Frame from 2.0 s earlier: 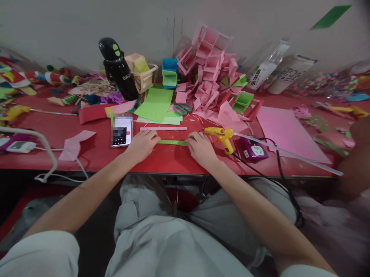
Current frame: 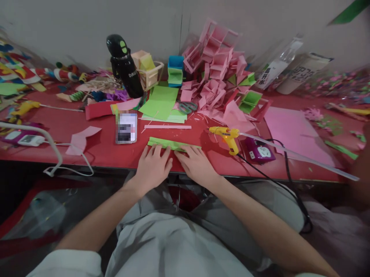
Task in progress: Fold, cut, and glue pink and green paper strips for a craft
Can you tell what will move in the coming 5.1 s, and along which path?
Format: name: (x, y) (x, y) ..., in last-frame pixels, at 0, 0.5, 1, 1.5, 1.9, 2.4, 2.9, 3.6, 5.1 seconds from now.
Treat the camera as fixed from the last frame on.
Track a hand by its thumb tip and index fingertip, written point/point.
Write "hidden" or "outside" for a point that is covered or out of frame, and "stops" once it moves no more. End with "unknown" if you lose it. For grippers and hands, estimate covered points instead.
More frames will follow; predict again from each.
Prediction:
folded green paper strip: (174, 145) (168, 143) (168, 146) (171, 148) (177, 154) stops
yellow hot glue gun: (228, 135) (228, 135) (228, 135) (229, 134) (200, 131) (196, 126) (193, 129) (195, 131) (197, 139)
left hand: (170, 159)/(170, 149) (163, 151)/(162, 145) (168, 147)/(163, 143) (171, 149)/(167, 138) (178, 156)/(175, 140) stops
right hand: (181, 159)/(176, 154) (200, 162)/(197, 165) (221, 158)/(227, 162) (228, 139)/(230, 139) (200, 139)/(201, 140) (195, 134)/(195, 138) (192, 136)/(196, 140) (193, 139)/(196, 142) (194, 150)/(201, 154)

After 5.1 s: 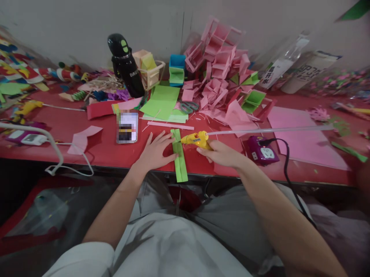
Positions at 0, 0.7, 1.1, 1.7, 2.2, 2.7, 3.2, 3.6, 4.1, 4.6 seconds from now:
folded green paper strip: (179, 155) (179, 156) (179, 155) (179, 156) (179, 155) (179, 155) (180, 155) (180, 155) (178, 148) (178, 151)
yellow hot glue gun: (198, 139) (201, 147) (204, 151) (206, 158) (206, 164) (209, 171) (224, 130) (222, 132) stops
right hand: (195, 151)/(202, 155) (201, 158)/(203, 159) (203, 162)/(204, 162) (208, 169)/(214, 172) (210, 175)/(211, 175) (217, 180)/(215, 179) (220, 138)/(221, 134) (221, 145)/(229, 140) (186, 172)/(189, 171) (198, 164)/(195, 164)

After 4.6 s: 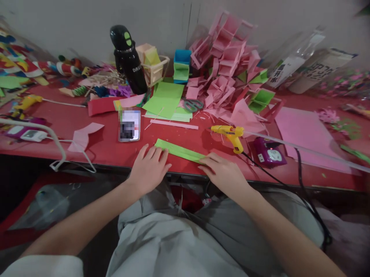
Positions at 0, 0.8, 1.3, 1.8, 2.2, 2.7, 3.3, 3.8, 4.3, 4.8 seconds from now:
left hand: (168, 163)/(167, 151) (160, 151)/(163, 151) (162, 152)/(167, 151) (175, 167)/(176, 152) (177, 169)/(176, 151) (176, 169)/(176, 152) (181, 170)/(180, 153) stops
right hand: (202, 165)/(199, 165) (211, 156)/(206, 158) (207, 156)/(201, 155) (196, 166)/(191, 153) (185, 170)/(187, 153) (185, 171)/(189, 154) (185, 167)/(185, 153) (185, 169)/(183, 153) (184, 170)/(179, 154) (185, 169)/(180, 151)

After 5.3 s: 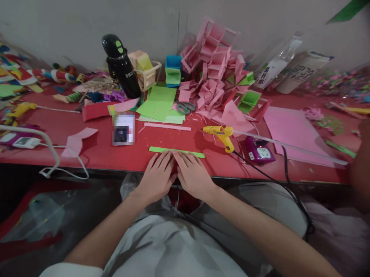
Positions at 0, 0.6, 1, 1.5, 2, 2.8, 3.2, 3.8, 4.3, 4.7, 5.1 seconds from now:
left hand: (175, 174)/(176, 157) (173, 174)/(175, 155) (170, 174)/(169, 153) (166, 174)/(166, 153) (165, 174)/(165, 153) (164, 174)/(165, 152) (164, 174)/(164, 152) (165, 174)/(166, 152) (166, 174)/(169, 153) (167, 176)/(172, 154) (170, 176)/(174, 155)
right hand: (179, 169)/(173, 153) (186, 165)/(179, 156) (186, 166)/(179, 156) (187, 166)/(180, 156) (190, 163)/(183, 156) (193, 162)/(188, 157) (194, 162)/(188, 158) (192, 161)/(187, 159) (189, 163)/(187, 161) (188, 165)/(183, 156) (187, 166)/(182, 155)

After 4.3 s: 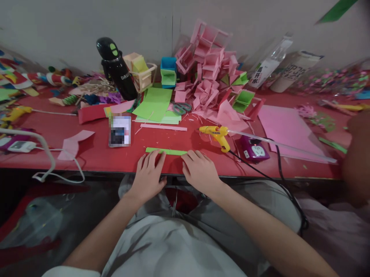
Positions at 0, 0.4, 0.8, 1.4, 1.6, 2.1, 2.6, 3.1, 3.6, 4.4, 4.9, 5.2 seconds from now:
folded green paper strip: (173, 152) (173, 152) (173, 152) (173, 152) (173, 152) (172, 152) (170, 151) (161, 139) (165, 119) (162, 111) (171, 112) (168, 112)
scissors with gray-green handles: (179, 108) (179, 108) (179, 108) (179, 108) (179, 108) (179, 108) (179, 108) (179, 108) (177, 106) (185, 115) (191, 123) (188, 119)
left hand: (163, 175)/(165, 154) (164, 176)/(168, 154) (167, 176)/(171, 155) (168, 176)/(170, 154) (169, 176)/(169, 155) (167, 173)/(170, 160) (167, 172)/(171, 167) (158, 122)/(157, 123) (163, 109)/(161, 106) (158, 104)/(155, 101) (166, 105)/(161, 102) (163, 104)/(160, 102)
right hand: (186, 163)/(183, 161) (184, 165)/(180, 156) (184, 166)/(178, 155) (184, 166)/(177, 156) (185, 162)/(179, 157) (187, 156)/(188, 154) (183, 158)/(186, 159) (176, 136)/(175, 142) (178, 111)/(179, 108) (175, 121)/(184, 124) (183, 131)/(189, 130) (190, 123)/(187, 129)

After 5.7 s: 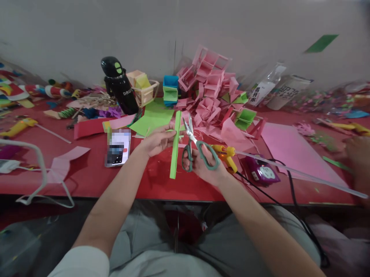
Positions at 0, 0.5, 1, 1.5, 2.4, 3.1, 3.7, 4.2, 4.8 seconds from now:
folded green paper strip: (176, 144) (168, 138) (167, 135) (167, 132) (156, 117) (156, 118) (157, 117) (160, 117) (158, 114)
scissors with gray-green handles: (193, 143) (191, 147) (200, 148) (198, 145) (191, 161) stops
left hand: (178, 133)/(176, 131) (171, 130)/(168, 126) (167, 126)/(164, 124) (167, 126)/(164, 122) (159, 118)/(154, 116) (160, 119)/(155, 117) (161, 118)/(157, 117) (166, 124)/(161, 118) (164, 120)/(157, 118)
right hand: (200, 144)/(187, 158) (201, 159)/(187, 162) (241, 160)/(196, 175) (208, 158)/(195, 168) (188, 167)/(195, 175) (188, 166)/(195, 174) (187, 167)/(197, 175) (187, 167)/(200, 173) (187, 166)/(200, 173)

